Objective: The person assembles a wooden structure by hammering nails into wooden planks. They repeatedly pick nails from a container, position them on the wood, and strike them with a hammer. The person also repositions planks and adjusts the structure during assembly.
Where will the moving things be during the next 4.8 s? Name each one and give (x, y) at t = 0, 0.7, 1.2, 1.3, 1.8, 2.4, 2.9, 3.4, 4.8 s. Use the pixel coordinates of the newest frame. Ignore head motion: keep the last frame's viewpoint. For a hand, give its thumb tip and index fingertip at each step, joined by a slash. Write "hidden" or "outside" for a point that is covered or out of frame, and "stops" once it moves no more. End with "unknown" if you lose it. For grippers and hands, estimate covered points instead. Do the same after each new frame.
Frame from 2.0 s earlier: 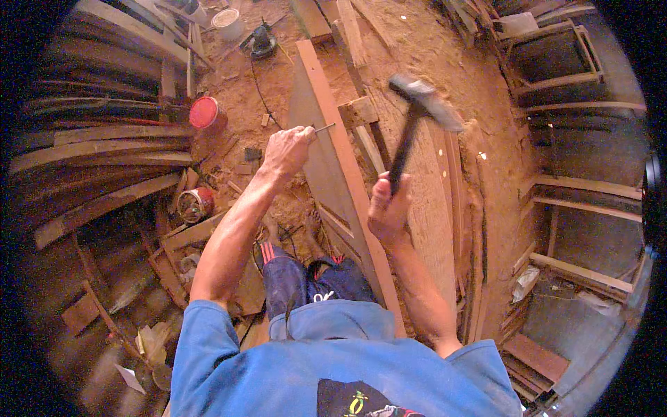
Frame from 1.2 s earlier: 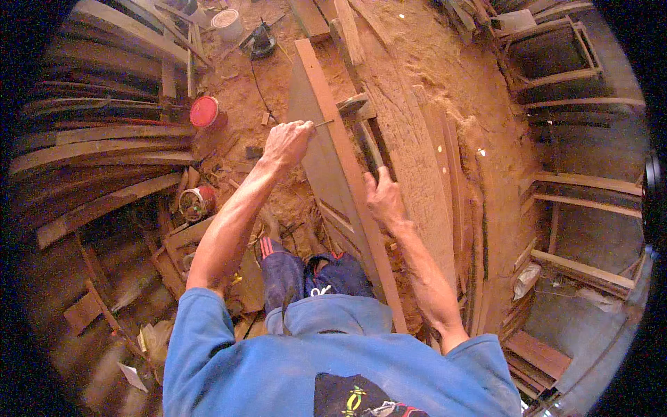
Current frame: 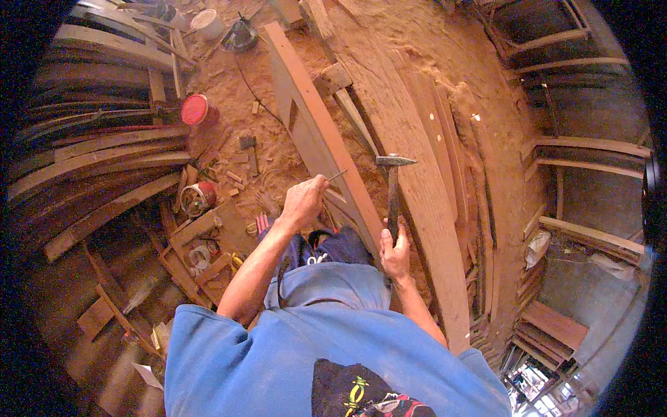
dark-handled hammer: (394, 188) (377, 187) (413, 206) (368, 189) (382, 184) (367, 185) (385, 187) (364, 189) (417, 249)
long metal nail punch: (336, 176) (337, 173) (335, 173) (336, 172) (333, 174) (334, 172) (333, 172) (334, 172) (372, 252)
left hand: (325, 185)/(321, 185) (330, 181)/(324, 183) (327, 177)/(321, 183) (327, 177)/(321, 184) (327, 178)/(321, 185) (325, 177)/(319, 184) (323, 180)/(316, 180) (318, 187)/(315, 182) (363, 262)/(359, 260)
right hand: (383, 229)/(389, 220) (381, 231)/(385, 222) (380, 230)/(385, 220) (377, 225)/(385, 220) (379, 227)/(387, 220) (371, 226)/(380, 219) (380, 229)/(385, 224) (368, 228)/(377, 222) (405, 282)/(401, 279)

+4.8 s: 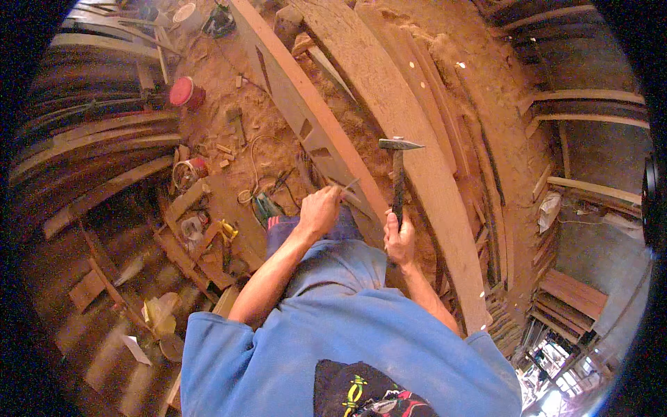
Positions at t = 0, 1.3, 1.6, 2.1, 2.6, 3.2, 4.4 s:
dark-handled hammer: (398, 174) (385, 184) (381, 194) (387, 174) (372, 187) (392, 195) (421, 258)
long metal nail punch: (349, 185) (345, 178) (347, 176) (346, 173) (344, 172) (342, 171) (374, 234)
left hand: (340, 196)/(336, 196) (332, 192)/(332, 188) (331, 190)/(331, 186) (332, 187)/(331, 183) (331, 187)/(329, 183) (330, 184)/(328, 180) (366, 247)/(364, 242)
right hand: (389, 214)/(386, 214) (386, 230)/(394, 216) (386, 224)/(395, 217) (385, 226)/(393, 218) (381, 222)/(391, 211) (390, 234)/(395, 228) (415, 289)/(415, 279)

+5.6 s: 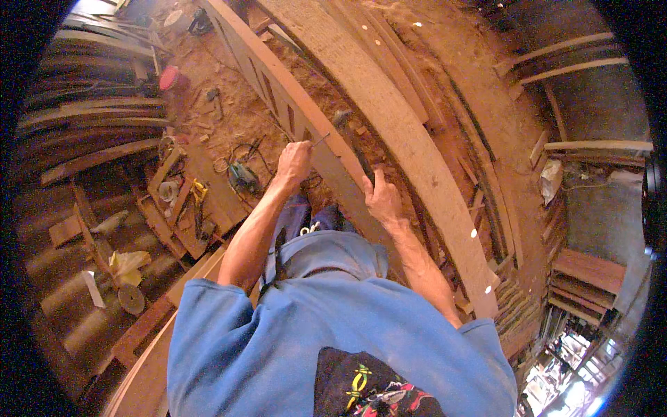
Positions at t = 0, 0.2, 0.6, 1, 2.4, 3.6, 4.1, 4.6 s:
dark-handled hammer: (355, 144) (380, 131) (367, 142) (352, 149) (406, 208) (415, 232) (396, 231) (395, 222)
long metal nail punch: (320, 140) (319, 139) (322, 140) (321, 139) (366, 209) stops
left hand: (311, 151)/(308, 152) (310, 151)/(307, 152) (312, 152)/(309, 152) (310, 154)/(308, 153) (353, 220)/(350, 217) (361, 221)/(357, 220) stops
right hand: (361, 178)/(372, 177) (359, 175)/(370, 170) (358, 177)/(369, 171) (358, 180)/(369, 177) (393, 241)/(391, 246) (397, 264)/(405, 251) (391, 258)/(401, 250) (388, 255)/(397, 248)

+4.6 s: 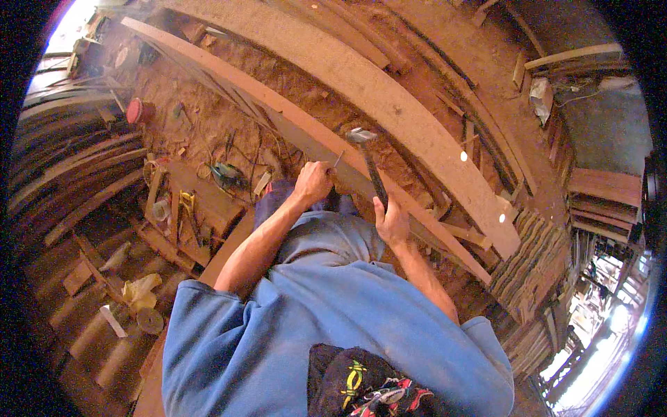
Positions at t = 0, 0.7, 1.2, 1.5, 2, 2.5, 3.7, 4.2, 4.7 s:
dark-handled hammer: (371, 165) (393, 173) (388, 167) (362, 146) (314, 119) (311, 101) (425, 188) (438, 220) (424, 214)
long metal nail punch: (338, 161) (346, 175) (308, 147) (267, 112) (270, 111) (271, 109) (376, 191) (392, 205) (392, 203)
left hand: (332, 173)/(331, 172) (343, 177)/(341, 178) (304, 152)/(302, 152) (263, 125)/(262, 125) (261, 121)/(264, 124) (265, 125)/(265, 125) (369, 204)/(366, 203) (389, 217)/(384, 216) (387, 212)/(383, 214)
right hand: (372, 201)/(383, 192) (384, 207)/(386, 207) (378, 204)/(378, 207) (359, 184)/(362, 185) (325, 150)/(331, 132) (307, 136)/(318, 132) (426, 223)/(430, 212) (438, 250)/(439, 239) (432, 247)/(436, 228)

